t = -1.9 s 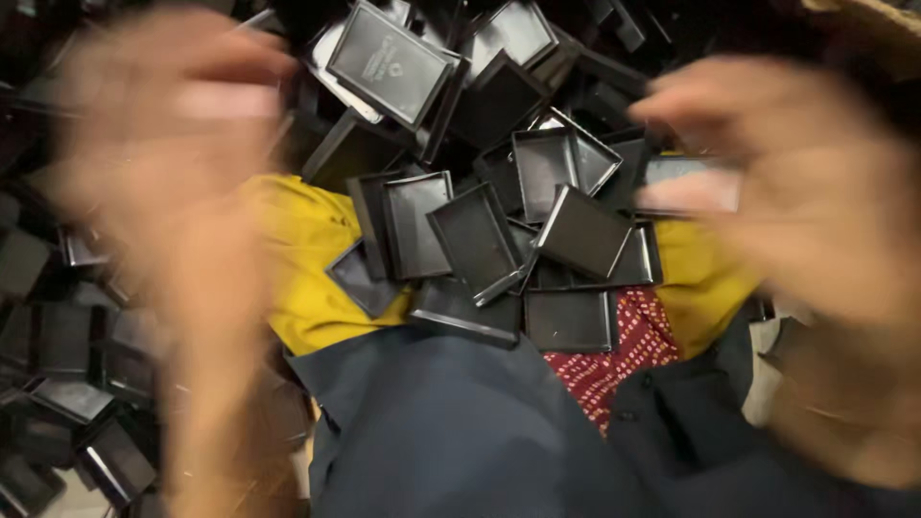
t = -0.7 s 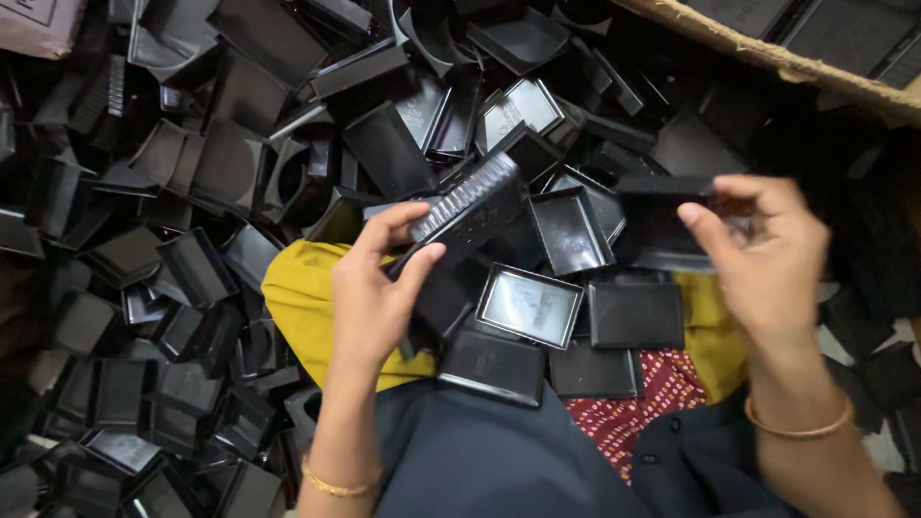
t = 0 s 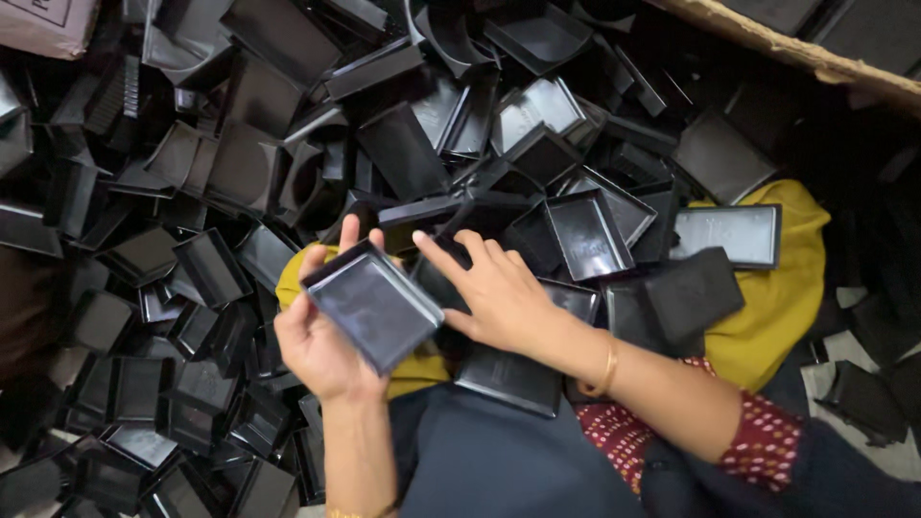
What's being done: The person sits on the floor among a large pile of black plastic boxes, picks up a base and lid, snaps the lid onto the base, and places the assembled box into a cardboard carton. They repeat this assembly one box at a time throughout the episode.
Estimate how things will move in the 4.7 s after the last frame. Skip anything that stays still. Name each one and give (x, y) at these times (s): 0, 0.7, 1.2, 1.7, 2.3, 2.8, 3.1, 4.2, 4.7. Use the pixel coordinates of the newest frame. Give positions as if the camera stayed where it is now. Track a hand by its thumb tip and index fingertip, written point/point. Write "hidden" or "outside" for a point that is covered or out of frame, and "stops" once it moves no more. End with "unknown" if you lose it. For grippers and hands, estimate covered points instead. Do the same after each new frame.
black plastic box base: (371, 305) (508, 278) (524, 328) (733, 118) hidden hidden hidden hidden hidden
black ribbed box lid: (453, 259) (535, 271) (530, 309) (725, 106) hidden hidden hidden hidden hidden
black plastic box base: hidden hidden hidden hidden (446, 288) (517, 311) (509, 306) hidden hidden
black ribbed box lid: hidden hidden hidden hidden (585, 229) (556, 280) (532, 295) hidden hidden
black plastic box base: hidden hidden hidden hidden hidden hidden hidden (436, 293) (489, 276)
black ribbed box lid: hidden hidden hidden hidden hidden hidden hidden (575, 214) (515, 265)
left hand: (299, 293)/(322, 247) (475, 245)/(508, 222) (498, 262)/(486, 270) (502, 242)/(485, 221) (389, 255)/(427, 221) (473, 255)/(524, 230) (469, 252)/(515, 224) (413, 265)/(412, 240) (446, 228)/(490, 201)
right hand: (448, 314)/(429, 228) (547, 320)/(556, 240) (572, 326)/(531, 311) (746, 172)/(742, 187) (602, 267)/(594, 221) (567, 337)/(584, 263) (553, 354)/(554, 280) (570, 257)/(575, 195) (521, 319)/(532, 237)

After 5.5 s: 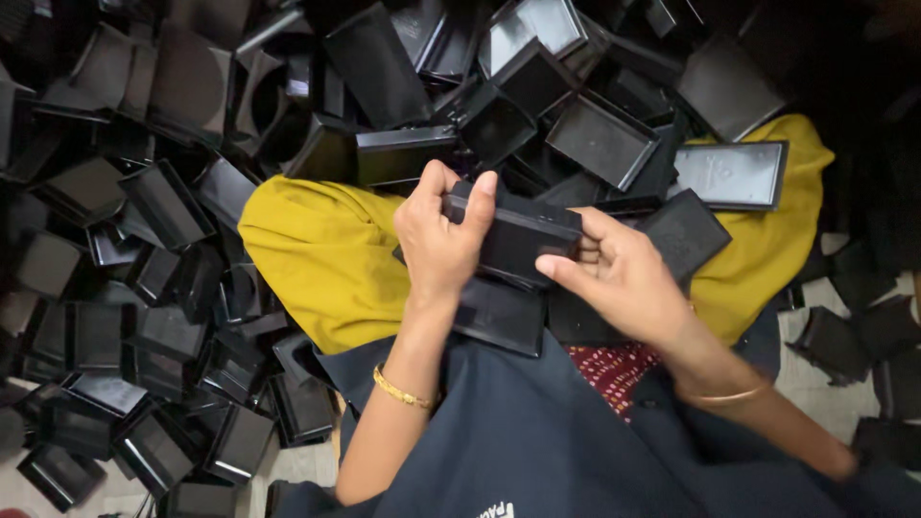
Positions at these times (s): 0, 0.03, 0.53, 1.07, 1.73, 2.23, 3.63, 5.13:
black plastic box base: (406, 154) (406, 154) (429, 140) (453, 125) (502, 216) (510, 220) hidden hidden
black ribbed box lid: hidden hidden hidden (622, 126) (531, 208) (533, 215) hidden hidden
black plastic box base: hidden hidden hidden hidden hidden hidden (402, 156) (482, 208)
left hand: (493, 179)/(458, 202) (493, 181)/(456, 207) (438, 157)/(441, 114) (389, 107)/(407, 69) (485, 159)/(511, 126) (504, 173)/(518, 133) (391, 149)/(373, 84) (405, 154)/(478, 128)
right hand: (557, 262)/(544, 228) (553, 269)/(548, 230) (857, 26)/(777, 9) (633, 178)/(641, 127) (551, 239)/(565, 170) (554, 247)/(564, 181) (542, 249)/(554, 215) (596, 295)/(606, 200)

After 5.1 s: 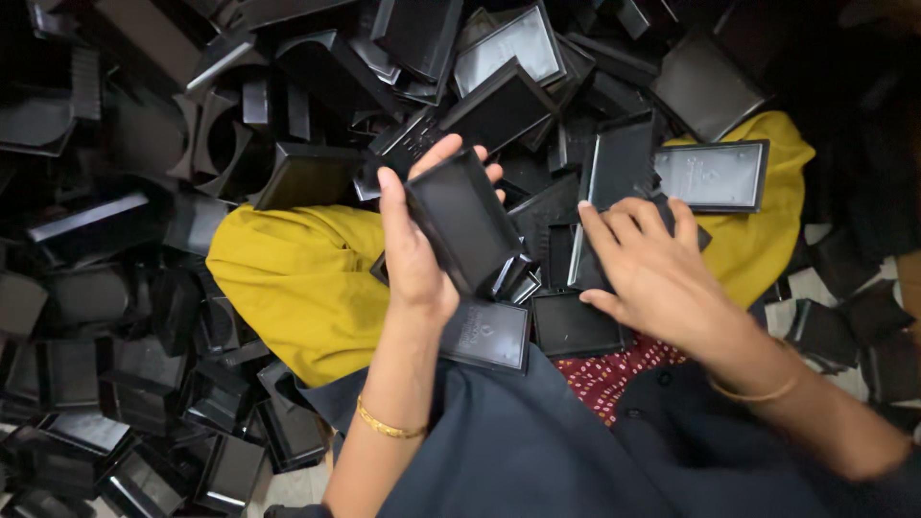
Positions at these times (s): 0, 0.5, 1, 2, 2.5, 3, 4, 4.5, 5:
black plastic box base: (463, 220) (467, 244) (522, 247) (734, 34) hidden hidden hidden hidden hidden
black ribbed box lid: hidden (649, 253) (555, 233) (730, 23) hidden hidden hidden hidden hidden
black plastic box base: hidden (461, 145) (461, 145) (460, 138) (453, 190) (489, 233) (537, 211) hidden hidden
black ribbed box lid: hidden hidden hidden hidden (607, 144) (524, 214) (545, 196) hidden hidden
black plastic box base: hidden hidden hidden hidden (499, 120) (499, 120) (499, 120) (492, 146) (487, 209)
black ribbed box lid: hidden hidden hidden hidden hidden hidden hidden (547, 220) (515, 209)
left hand: (380, 170)/(454, 138) (508, 302)/(522, 215) (499, 226)/(535, 166) (510, 169)/(498, 143) (447, 176)/(426, 110) (436, 182)/(495, 154) (491, 140)/(485, 160) (465, 151)/(451, 87) (437, 152)/(485, 127)
right hand: (584, 299)/(589, 204) (618, 300)/(632, 200) (554, 274)/(581, 185) (707, 127)/(709, 138) (614, 182)/(620, 170) (537, 267)/(558, 198) (576, 217)/(600, 202) (548, 253)/(542, 173) (519, 266)/(544, 202)

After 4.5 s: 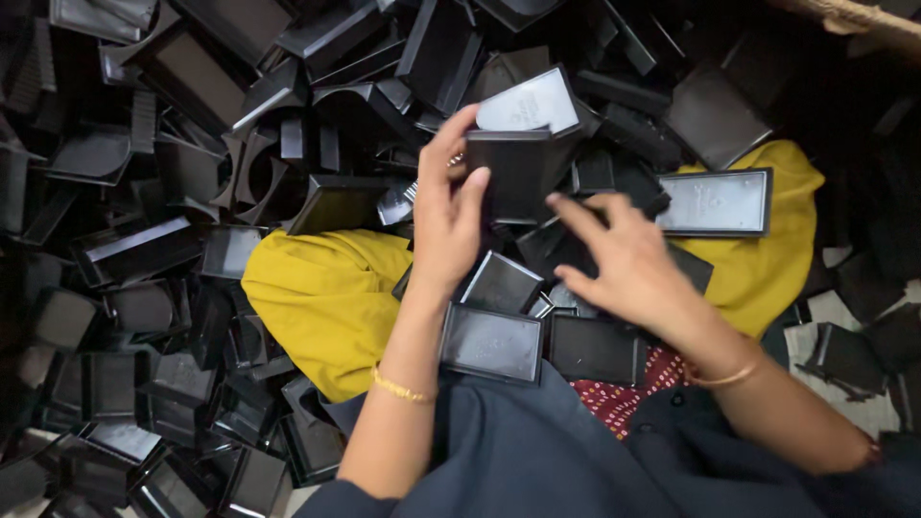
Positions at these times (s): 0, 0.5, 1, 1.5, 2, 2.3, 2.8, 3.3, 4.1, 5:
black plastic box base: (508, 176) (503, 233) (511, 241) (516, 257) (522, 290) hidden hidden hidden hidden hidden
black ribbed box lid: (561, 242) (530, 233) (530, 233) (529, 252) (527, 278) hidden hidden hidden hidden hidden
black ribbed box lid: (437, 170) (437, 170) (437, 170) (437, 170) (437, 170) (448, 159) (422, 203) (513, 225) (719, 23) hidden
black plastic box base: (528, 105) (528, 105) (528, 105) (528, 105) (528, 105) (528, 105) (573, 172) (535, 222) (718, 34) hidden
left hand: (482, 178)/(469, 119) (455, 178)/(501, 154) (462, 196)/(500, 159) (489, 217)/(514, 191) (477, 203)/(460, 237) (470, 183)/(449, 126) (383, 194)/(386, 145) (478, 200)/(505, 159) (459, 200)/(450, 171) (500, 236)/(530, 218)
right hand: (562, 274)/(556, 197) (533, 288)/(558, 226) (543, 293)/(548, 216) (552, 300)/(540, 240) (541, 304)/(567, 281) (670, 85)/(662, 46) (600, 215)/(572, 129) (526, 282)/(543, 216) (763, 43)/(662, 49) (569, 233)/(572, 178)

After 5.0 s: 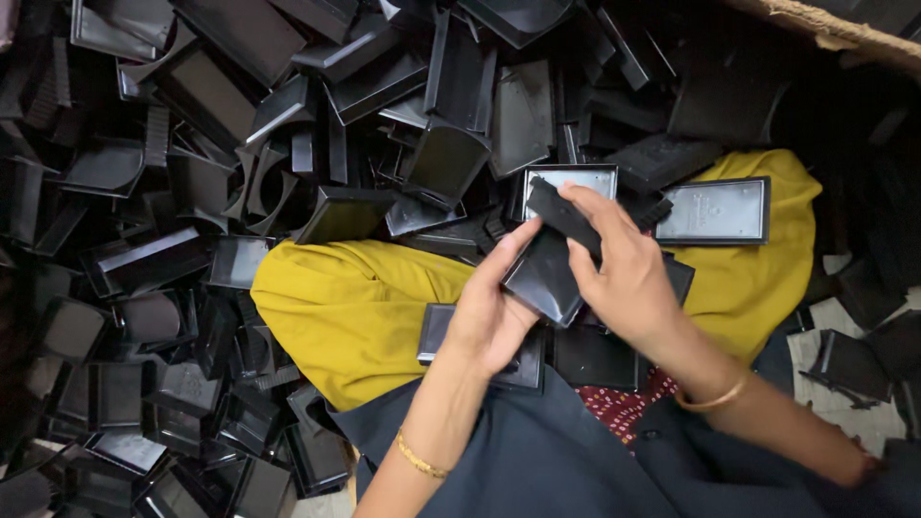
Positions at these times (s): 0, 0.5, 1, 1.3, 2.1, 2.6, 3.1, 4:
black plastic box base: (547, 281) (578, 229) (564, 260) (558, 259) hidden hidden hidden hidden
black ribbed box lid: (564, 216) (523, 264) (527, 263) (541, 262) hidden hidden hidden hidden
black plastic box base: (443, 334) (443, 334) (443, 334) (443, 334) (485, 318) (424, 257) (508, 234) (667, 81)
black ribbed box lid: hidden hidden hidden hidden hidden (527, 251) (530, 229) (669, 65)
left hand: (502, 245)/(532, 228) (500, 257)/(515, 206) (524, 270)/(524, 194) (531, 266)/(534, 188) (516, 363)/(518, 274) (369, 215)/(408, 199) (472, 195)/(504, 162) (465, 218)/(469, 222)
right hand: (571, 242)/(573, 188) (567, 270)/(585, 224) (559, 282)/(588, 216) (560, 287)/(575, 222) (764, 56)/(706, 29) (557, 288)/(538, 205) (522, 292)/(549, 199) (653, 132)/(630, 130)

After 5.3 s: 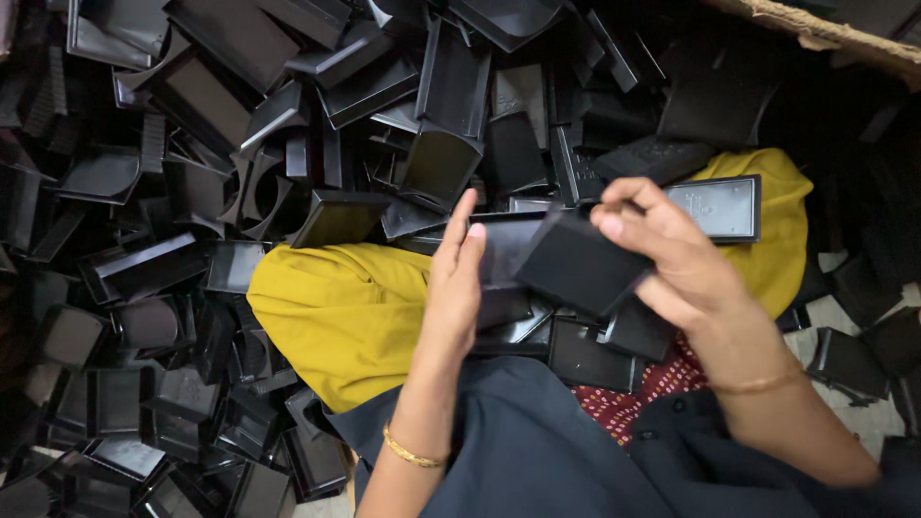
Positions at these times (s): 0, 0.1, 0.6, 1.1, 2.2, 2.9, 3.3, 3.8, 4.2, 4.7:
black plastic box base: (507, 248) (504, 258) (500, 273) (502, 285) hidden hidden hidden hidden hidden hidden
black ribbed box lid: (580, 263) (587, 255) (539, 266) (523, 270) hidden hidden hidden hidden hidden hidden
black plastic box base: hidden hidden hidden hidden hidden (455, 246) (490, 258) (500, 279) hidden hidden
black ribbed box lid: hidden hidden (536, 212) (536, 212) (536, 212) (534, 228) (512, 251) (507, 266) hidden hidden
left hand: (479, 226)/(474, 189) (489, 236)/(475, 194) (452, 239)/(503, 211) (450, 226)/(510, 221) (494, 190)/(486, 188) (408, 220)/(430, 183) (461, 220)/(487, 188) (461, 207)/(445, 237) (517, 256)/(505, 231) (484, 278)/(483, 243)
right hand: (618, 220)/(617, 202) (613, 219)/(621, 207) (526, 309)/(550, 241) (524, 316)/(536, 240) (627, 141)/(650, 110) (544, 273)/(549, 203) (513, 293)/(521, 219) (522, 302)/(529, 277) (843, 42)/(747, 53) (565, 193)/(589, 158)

